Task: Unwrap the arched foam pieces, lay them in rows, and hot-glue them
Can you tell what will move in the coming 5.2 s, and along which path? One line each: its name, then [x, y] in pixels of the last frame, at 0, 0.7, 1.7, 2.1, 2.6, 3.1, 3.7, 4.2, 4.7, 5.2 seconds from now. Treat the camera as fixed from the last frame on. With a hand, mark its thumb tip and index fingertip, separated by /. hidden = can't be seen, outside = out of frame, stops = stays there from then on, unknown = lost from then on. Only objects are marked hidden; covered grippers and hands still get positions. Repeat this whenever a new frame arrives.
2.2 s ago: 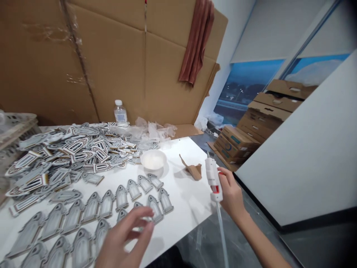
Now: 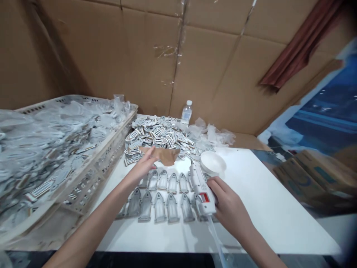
white hot glue gun: [201, 190] [297, 216] [267, 245] [272, 242] [291, 245] [300, 251] outside outside outside outside
brown cardboard scrap: [166, 156] [254, 200] [247, 196] [247, 196] [245, 196] [246, 196] [258, 209] [259, 210] [260, 212] [263, 212]
left hand: [160, 154]/[158, 147] [258, 193]/[251, 190] [240, 208]/[242, 204] [237, 207]/[243, 206] [238, 210]/[242, 205] [238, 212]/[243, 206] [246, 224]/[252, 218] stops
right hand: [215, 197]/[205, 192] [297, 223]/[297, 226] [302, 258]/[278, 247] [289, 255]/[284, 258] [282, 248]/[284, 262] [289, 246]/[289, 266] outside outside outside outside

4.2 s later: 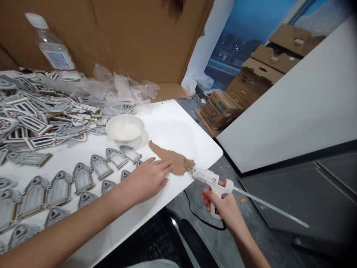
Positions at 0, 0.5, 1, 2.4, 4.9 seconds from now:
white hot glue gun: [213, 182] [216, 185] [215, 192] [227, 184] hidden
brown cardboard scrap: [173, 160] [174, 161] [176, 160] [174, 155] [170, 149]
left hand: [167, 178]/[173, 169] [166, 177]/[173, 169] [165, 177]/[173, 169] [165, 168]/[172, 163] [145, 203]/[144, 188]
right hand: [204, 188]/[206, 196] [207, 190]/[208, 199] [218, 194]/[213, 190] [212, 187]/[214, 193] unknown

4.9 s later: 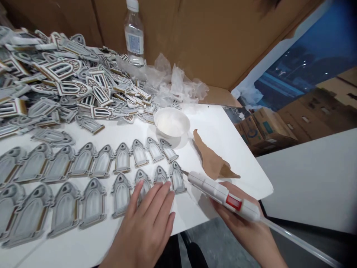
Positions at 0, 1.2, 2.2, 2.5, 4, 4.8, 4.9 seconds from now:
white hot glue gun: hidden [215, 200] [216, 201] [216, 201] [227, 208] [226, 202] [226, 202]
left hand: [175, 215]/[177, 196] [180, 226]/[183, 199] [181, 224]/[184, 196] stops

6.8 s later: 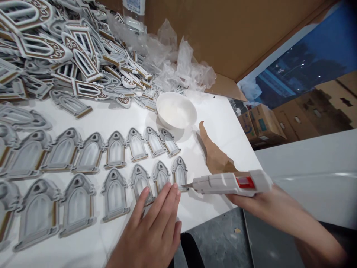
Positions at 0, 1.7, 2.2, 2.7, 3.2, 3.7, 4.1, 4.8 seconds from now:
white hot glue gun: [230, 184] hidden [209, 206] [207, 205] [207, 209] [206, 217] [205, 218] [190, 221]

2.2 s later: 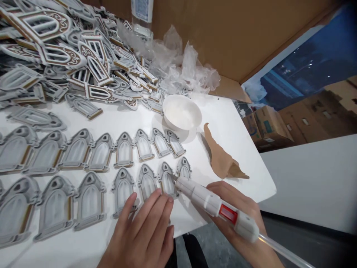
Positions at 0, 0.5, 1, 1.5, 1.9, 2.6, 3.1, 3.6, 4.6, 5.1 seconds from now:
white hot glue gun: [215, 206] [213, 205] [212, 210] [212, 218] [211, 218] [196, 221] [202, 214] [210, 212] [226, 207] [225, 204]

